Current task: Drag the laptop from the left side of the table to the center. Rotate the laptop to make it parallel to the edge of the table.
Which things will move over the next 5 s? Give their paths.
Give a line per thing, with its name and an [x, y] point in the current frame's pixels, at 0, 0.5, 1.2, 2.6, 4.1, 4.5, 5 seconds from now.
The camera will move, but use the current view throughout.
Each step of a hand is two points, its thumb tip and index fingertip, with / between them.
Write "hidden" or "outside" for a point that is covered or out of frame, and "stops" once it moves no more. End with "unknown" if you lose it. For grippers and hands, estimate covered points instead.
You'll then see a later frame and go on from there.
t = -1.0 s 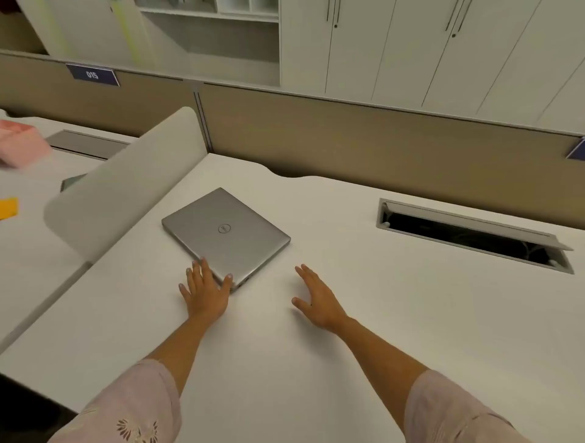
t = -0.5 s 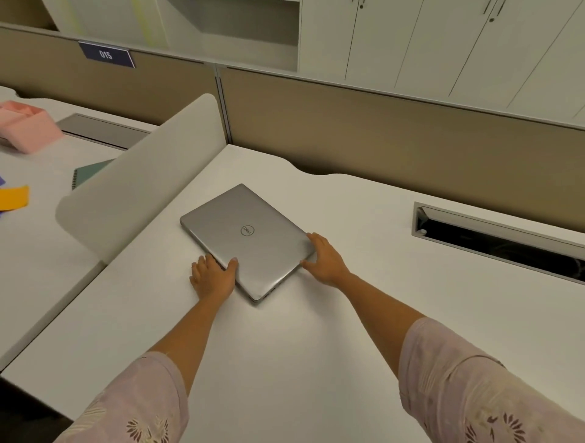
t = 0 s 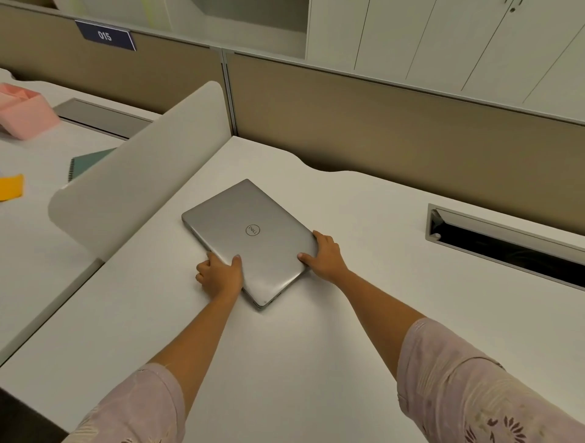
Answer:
silver Dell laptop: [252, 235] [256, 237] [304, 278] [429, 366] [410, 361] [410, 360] [400, 351]
left hand: [238, 256]/[212, 256] [250, 260]/[222, 263] [290, 300]/[257, 296] [401, 384]/[356, 358] [365, 439]/[392, 366] [351, 435]/[367, 350] [338, 423]/[313, 326]
right hand: [299, 254]/[316, 233] [292, 261]/[315, 243] [340, 316]/[362, 298] [466, 431]/[491, 398] [413, 419]/[442, 406] [449, 359]/[476, 330] [430, 314]/[450, 288]

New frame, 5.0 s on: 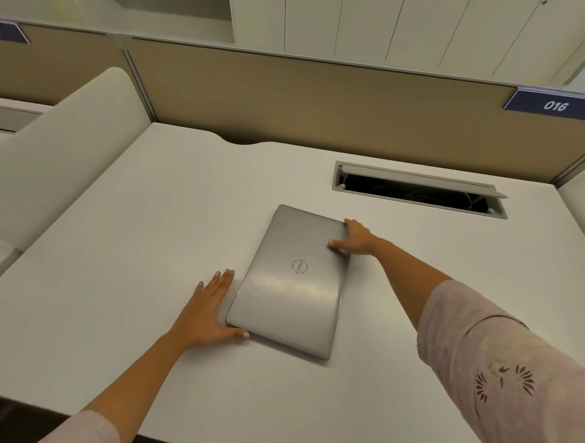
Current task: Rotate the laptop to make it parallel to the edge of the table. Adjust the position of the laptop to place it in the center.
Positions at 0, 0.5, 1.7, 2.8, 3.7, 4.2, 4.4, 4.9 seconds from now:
silver Dell laptop: [298, 272] [301, 270] [345, 274] [347, 278] [350, 272] stops
left hand: [249, 335]/[227, 268] [251, 327]/[242, 275] [316, 307]/[311, 275] [306, 323]/[308, 272] [309, 309]/[305, 268] [310, 306]/[305, 267] [318, 322]/[306, 280] [323, 353]/[313, 311]
right hand: [328, 242]/[347, 222] [324, 249]/[349, 222] [380, 309]/[392, 262] [366, 323]/[394, 288] [360, 317]/[372, 289] [360, 317]/[372, 286] [362, 323]/[374, 290] [352, 371]/[369, 331]

